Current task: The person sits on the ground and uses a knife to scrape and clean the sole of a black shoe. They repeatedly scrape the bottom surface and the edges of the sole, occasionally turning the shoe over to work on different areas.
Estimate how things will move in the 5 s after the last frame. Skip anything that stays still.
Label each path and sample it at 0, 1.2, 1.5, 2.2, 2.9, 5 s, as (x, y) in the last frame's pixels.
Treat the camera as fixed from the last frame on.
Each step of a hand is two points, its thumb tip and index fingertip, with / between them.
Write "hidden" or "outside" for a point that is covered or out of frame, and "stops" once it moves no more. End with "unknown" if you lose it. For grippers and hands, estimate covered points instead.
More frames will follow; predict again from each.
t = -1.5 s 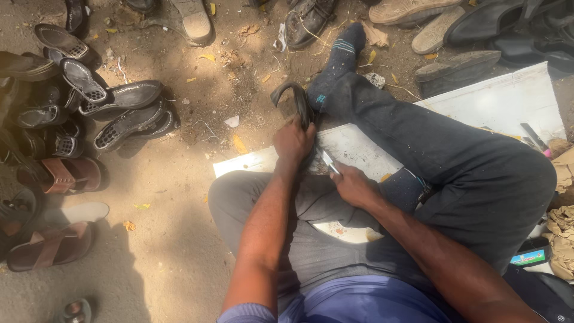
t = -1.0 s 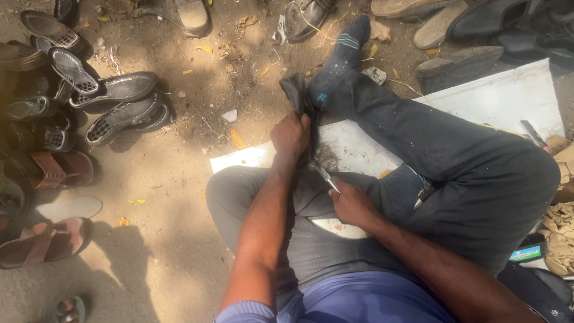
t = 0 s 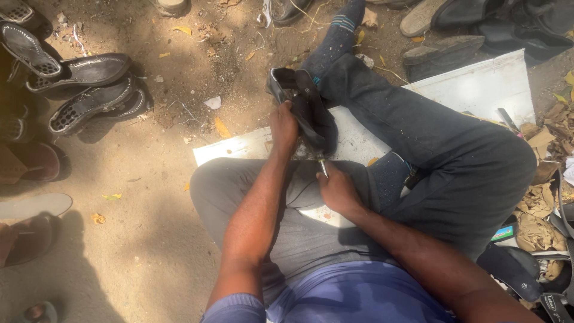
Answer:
knife: (324, 167) (338, 112) (317, 114) (302, 112) (311, 151) (350, 164)
black shoe upper: (311, 112) (286, 134) (277, 121) (273, 128) (264, 152) hidden
black sole with white stitching: (328, 130) (316, 123) stops
dark gray insole: hidden (252, 56) (238, 45) (238, 45) (238, 45) hidden
left hand: (287, 101)/(299, 111) (259, 73)/(233, 72) (297, 102)/(289, 103) (288, 104)/(284, 106) (290, 140)/(284, 147) (375, 134)/(365, 126)
right hand: (319, 176)/(324, 170) (343, 137)/(347, 116) (324, 126)/(324, 110) (306, 127)/(306, 116) (324, 160)/(319, 151) (350, 166)/(345, 150)

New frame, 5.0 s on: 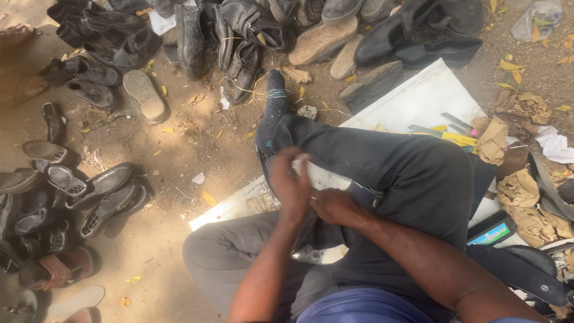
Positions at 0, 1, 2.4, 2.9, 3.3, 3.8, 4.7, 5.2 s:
knife: (313, 198) (289, 171) (286, 186) (290, 186) (285, 183) (294, 180) (251, 169) (252, 169)
black sole with white stitching: (267, 169) (84, 151) (51, 169) stops
dusty lace-up shoe (upper): (242, 72) (242, 72) (222, 167) (221, 168) (251, 161) (252, 157) (254, 162) (255, 162)
left hand: (314, 168)/(305, 163) (131, 162)/(124, 162) (203, 167)/(203, 173) (206, 177)/(205, 177) (250, 175)/(249, 174) (254, 166)/(249, 163) (256, 177)/(251, 172) (251, 175)/(250, 171)
right hand: (312, 200)/(307, 186) (299, 184)/(296, 169) (295, 194)/(290, 181) (300, 195)/(295, 180) (296, 197)/(292, 179) (302, 192)/(300, 183) (262, 180)/(260, 168) (264, 184)/(264, 171)

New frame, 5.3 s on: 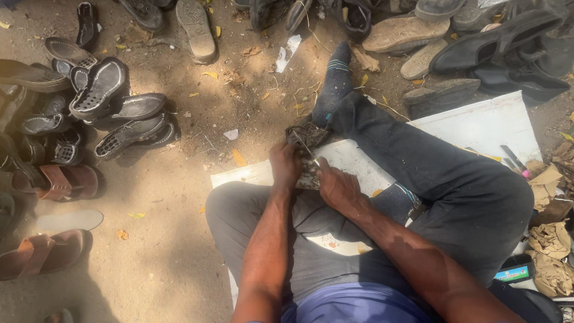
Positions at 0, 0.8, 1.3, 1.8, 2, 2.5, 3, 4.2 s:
knife: (313, 157) (307, 149) (314, 173) (342, 194) (346, 186) (351, 208) (336, 208) (349, 165)
dusty lace-up shoe (upper): (305, 141) (305, 136) (309, 142) (329, 148) (332, 150) (340, 152) (339, 156) (293, 157)
left hand: (299, 150)/(299, 147) (298, 148)/(294, 145) (305, 154)/(303, 151) (331, 164)/(329, 159) (337, 167)/(335, 164) (339, 169)/(338, 163) (333, 171)/(331, 165) (336, 156)/(332, 152)
right hand: (318, 172)/(320, 157) (314, 165)/(315, 164) (314, 185)/(315, 184) (341, 204)/(342, 199) (345, 195)/(348, 193) (348, 219)/(351, 211) (334, 214)/(334, 211) (357, 177)/(356, 177)

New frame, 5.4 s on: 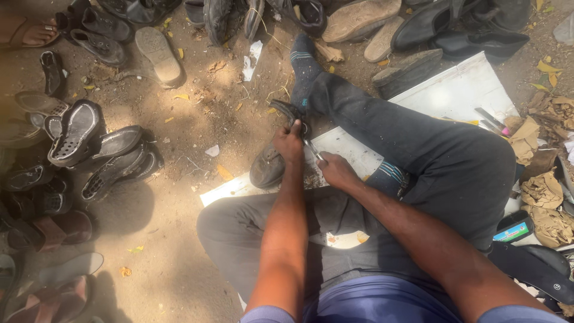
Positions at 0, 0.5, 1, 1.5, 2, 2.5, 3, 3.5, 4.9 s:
knife: (316, 153) (312, 151) (308, 153) (299, 156) (306, 180) (312, 153) (311, 174) (310, 184) (302, 139)
dusty lace-up shoe (upper): (276, 153) (271, 154) (267, 155) (268, 151) (278, 143) (291, 148) (294, 147) (294, 143) (257, 152)
left hand: (298, 121)/(296, 129) (302, 139)/(298, 137) (293, 132)/(290, 133) (285, 127)/(285, 131) (287, 146)/(279, 131) (294, 134)/(287, 135) (295, 130)/(289, 133) (279, 122)/(279, 126) (281, 137)/(276, 144)
right hand: (318, 161)/(321, 162) (314, 155)/(315, 154) (310, 160)/(312, 157) (299, 163)/(300, 161) (310, 187)/(313, 188) (315, 159)/(315, 159) (314, 182)/(315, 187) (309, 196)/(312, 203) (307, 147)/(307, 134)

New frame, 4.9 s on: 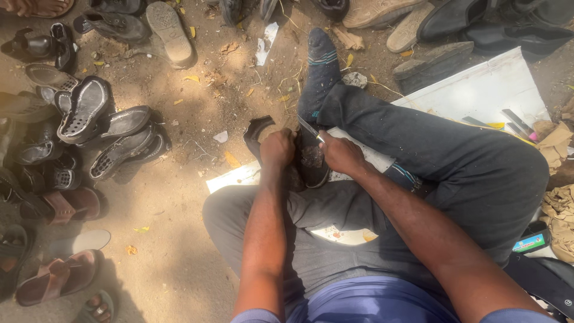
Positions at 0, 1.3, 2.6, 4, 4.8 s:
knife: (317, 135) (307, 153) (313, 191) (337, 182) (332, 167)
dusty lace-up shoe (upper): (269, 145) (266, 145) (270, 180) (285, 145) hidden
left hand: (294, 131)/(289, 137) (287, 131)/(282, 139) (263, 170)/(266, 171) (285, 148)/(291, 135) (451, 189)/(462, 183)
right hand: (321, 144)/(322, 130) (313, 168)/(312, 162) (321, 189)/(318, 183) (344, 191)/(338, 177) (340, 178)/(336, 164)

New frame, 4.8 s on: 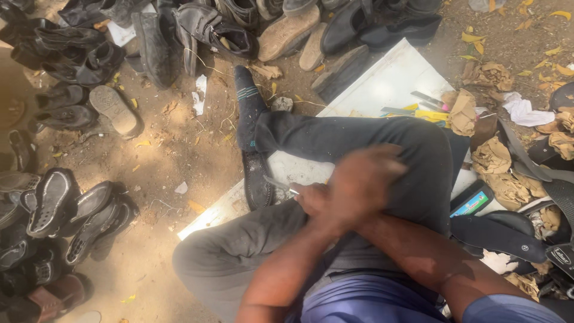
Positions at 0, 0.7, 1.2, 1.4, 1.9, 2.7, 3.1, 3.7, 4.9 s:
knife: (289, 188) (279, 183) (278, 184) (280, 184) (277, 183) (284, 182) (281, 166) (265, 140) (259, 149)
black rubber sole: (257, 179) (266, 174) (53, 178) (46, 166) stops
dusty black shoe with straps: (217, 30) (217, 30) (217, 30) (217, 30) (210, 1) (197, 170) (194, 165) (189, 155) (178, 152)
left hand: (377, 186)/(383, 179) (245, 175)/(254, 178) (118, 164)/(122, 161) (225, 78)/(218, 73) (231, 45)/(228, 46) (242, 156)/(212, 132) (236, 172)/(229, 148) (230, 158)/(221, 142) (223, 150)/(222, 141)
right hand: (297, 197)/(292, 184) (291, 194)/(285, 178) (288, 191)/(282, 176) (288, 193)/(283, 178) (286, 191)/(280, 176) (290, 188)/(287, 176) (288, 171)/(284, 160) (275, 143)/(269, 137) (268, 150)/(264, 145)

